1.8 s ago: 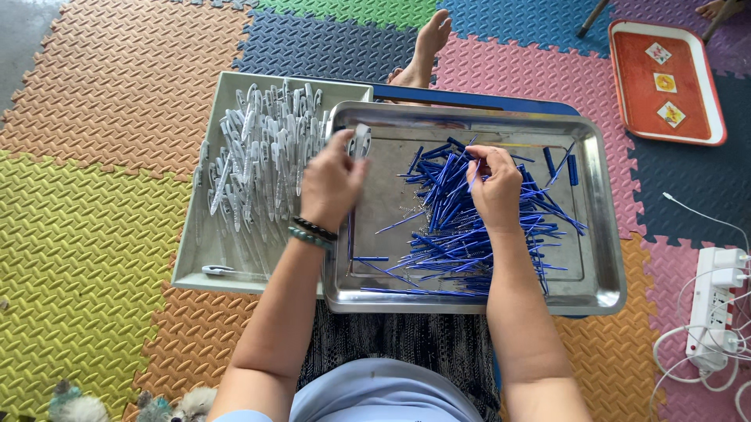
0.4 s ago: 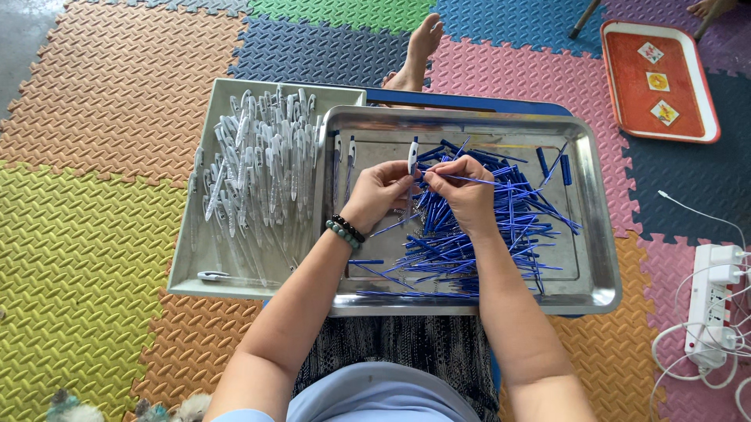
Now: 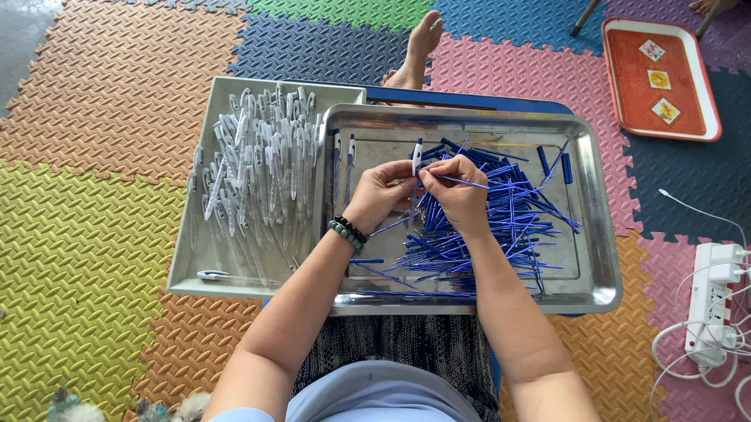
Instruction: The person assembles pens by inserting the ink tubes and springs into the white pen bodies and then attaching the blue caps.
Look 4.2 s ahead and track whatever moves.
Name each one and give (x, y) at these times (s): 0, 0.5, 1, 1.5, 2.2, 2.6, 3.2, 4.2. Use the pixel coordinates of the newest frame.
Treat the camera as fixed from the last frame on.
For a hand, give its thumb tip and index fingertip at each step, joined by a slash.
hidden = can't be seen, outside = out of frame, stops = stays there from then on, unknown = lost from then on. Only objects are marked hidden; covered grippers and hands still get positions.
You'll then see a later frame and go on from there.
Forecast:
white and clear pen body: (415, 175) (416, 176) (415, 176) (414, 176) (414, 177) (423, 192) (426, 198) (410, 211)
blue ink tube: (456, 181) (456, 180) (452, 184) (449, 188) (445, 194) (476, 174) (476, 170) (493, 171)
left hand: (421, 178)/(419, 163) (421, 180)/(419, 165) (419, 180)/(416, 166) (417, 177)/(415, 163) (417, 179)/(416, 167) (424, 195)/(428, 181) (428, 205)/(433, 191) (416, 200)/(428, 179)
right hand: (419, 172)/(433, 175) (418, 172)/(432, 175) (417, 173)/(429, 176) (418, 171)/(429, 176) (419, 174)/(425, 180) (442, 159)/(440, 162) (447, 160)/(438, 161) (461, 156)/(454, 151)

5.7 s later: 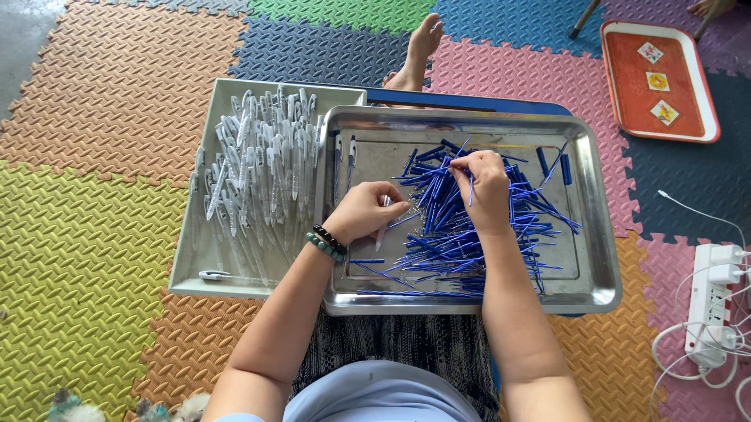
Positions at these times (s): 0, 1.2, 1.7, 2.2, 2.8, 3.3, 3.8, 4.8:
white and clear pen body: (350, 168) (350, 168) (349, 167) (401, 170) (412, 176) (418, 179) stops
blue ink tube: (471, 188) (465, 150) (457, 159) (459, 155) (474, 169) (462, 183) (456, 187) (449, 190)
left hand: (405, 208)/(402, 206) (331, 157)/(325, 142) (358, 173)/(346, 168) (399, 175)/(405, 162) (411, 174)/(413, 159) (417, 176)/(422, 161) stops
right hand: (450, 167)/(450, 165) (450, 162)/(454, 159) (433, 180)/(439, 176) (437, 167)/(442, 165) (438, 167)/(446, 164) (429, 172)/(443, 174) (422, 175)/(438, 178) (419, 179)/(427, 182)

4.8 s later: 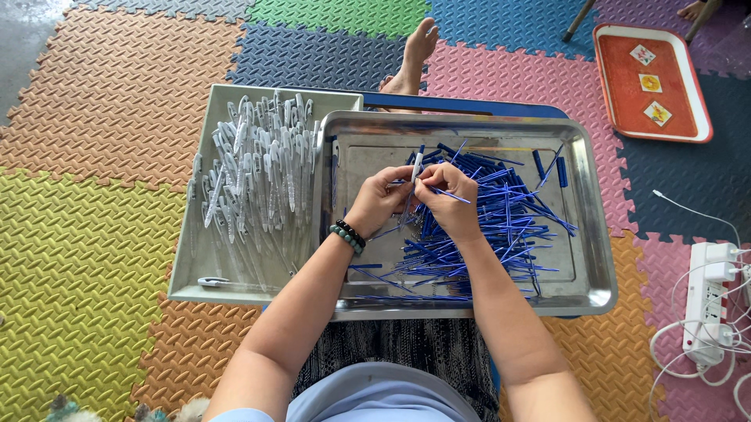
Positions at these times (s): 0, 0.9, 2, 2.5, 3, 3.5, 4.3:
white and clear pen body: (413, 182) (422, 200) (422, 206) (412, 218) (412, 217) (397, 213) (395, 215)
blue ink tube: (444, 192) (475, 180) (475, 178) (495, 176) (478, 180) (509, 177) (513, 176)
left hand: (412, 182)/(416, 167) (425, 211)/(432, 191) (423, 217)/(434, 197) (417, 214)/(432, 181) (415, 212)/(431, 190) (417, 191)/(425, 199) (416, 206)/(429, 188)
right hand: (413, 182)/(422, 184) (439, 166)/(440, 178) (452, 162)/(440, 161) (468, 155)/(460, 154) (446, 164)/(442, 174) (491, 149)/(480, 160) (485, 148)/(479, 152)

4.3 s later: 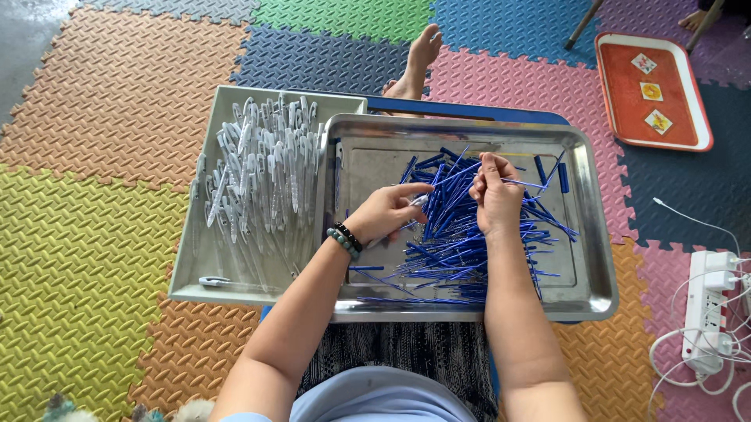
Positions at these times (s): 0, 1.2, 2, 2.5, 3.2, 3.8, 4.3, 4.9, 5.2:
white and clear pen body: (338, 172) (337, 173) (395, 174) (399, 178) (404, 180) (405, 182) (405, 180) (408, 192) (408, 193)
blue ink tube: (516, 182) (511, 158) (477, 172) (475, 173) (447, 190) (443, 188) (442, 189) (476, 179) (475, 177)
left hand: (419, 210)/(432, 192) (342, 168)/(336, 167) (397, 175)/(400, 162) (403, 176)/(406, 164) (414, 181)/(415, 161) (413, 182)/(414, 161) (413, 182)/(413, 159) (414, 195)/(420, 175) (414, 196)/(420, 177)
right hand: (488, 153)/(482, 157) (488, 153)/(489, 155) (443, 167)/(450, 164) (446, 165)/(452, 164) (413, 179)/(423, 179) (412, 176)/(424, 178) (415, 175)/(425, 178) (438, 160)/(438, 169) (436, 163)/(435, 168)

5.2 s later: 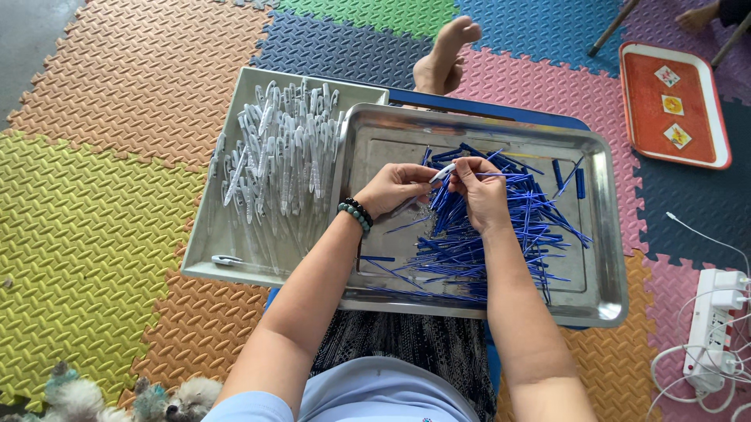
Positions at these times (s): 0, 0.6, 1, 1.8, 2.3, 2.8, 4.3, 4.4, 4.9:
blue ink tube: (494, 175) (492, 170) (495, 168) (496, 171) (495, 173) (497, 173) (507, 176) (510, 175) (504, 177)
left hand: (431, 189)/(439, 171) (430, 191)/(438, 172) (431, 193)/(439, 173) (433, 192)/(439, 175) (432, 192)/(439, 176) (433, 190)/(441, 174) (429, 186)/(439, 167) (428, 183)/(439, 167) (430, 174)/(437, 166)
right hand: (456, 158)/(454, 163) (455, 159)/(457, 168) (457, 158)/(461, 168) (459, 161)/(461, 171) (457, 162)/(458, 168) (458, 162)/(460, 169) (472, 164)/(468, 160) (472, 162)/(471, 156) (463, 163)/(459, 158)

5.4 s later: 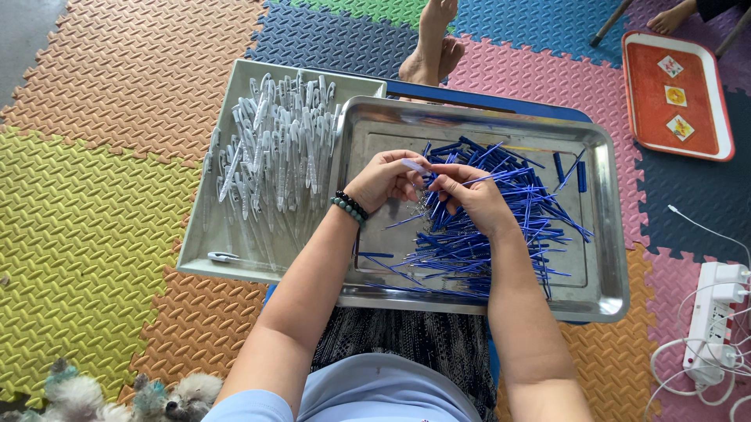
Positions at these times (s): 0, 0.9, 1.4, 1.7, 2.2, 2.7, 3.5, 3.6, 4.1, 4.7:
white and clear pen body: (415, 168) (388, 172) (398, 156) (392, 145) (397, 150) (416, 165) (425, 189) stops
blue ink tube: (483, 179) (484, 177) (490, 144) hidden hidden hidden hidden hidden hidden hidden
pile of blue ink tubes: (489, 220) (489, 220) (489, 220) (489, 220) (492, 213) (487, 203) (502, 198) stops
left hand: (423, 161)/(427, 164) (410, 157)/(417, 158) (404, 136)/(406, 115) (394, 125)/(397, 107) (401, 128)/(404, 113) (425, 152)/(426, 137) (419, 173)/(422, 158) (375, 178)/(376, 171) (233, 262)/(234, 253) (233, 251)/(237, 235)
right hand: (439, 176)/(432, 166) (455, 164)/(460, 156) (468, 169)/(482, 150) (426, 209)/(429, 190) (418, 244)/(414, 222) (429, 262)/(416, 241) (458, 201)/(462, 199) (450, 207)/(454, 206) (413, 248)/(419, 244) (430, 201)/(420, 196)

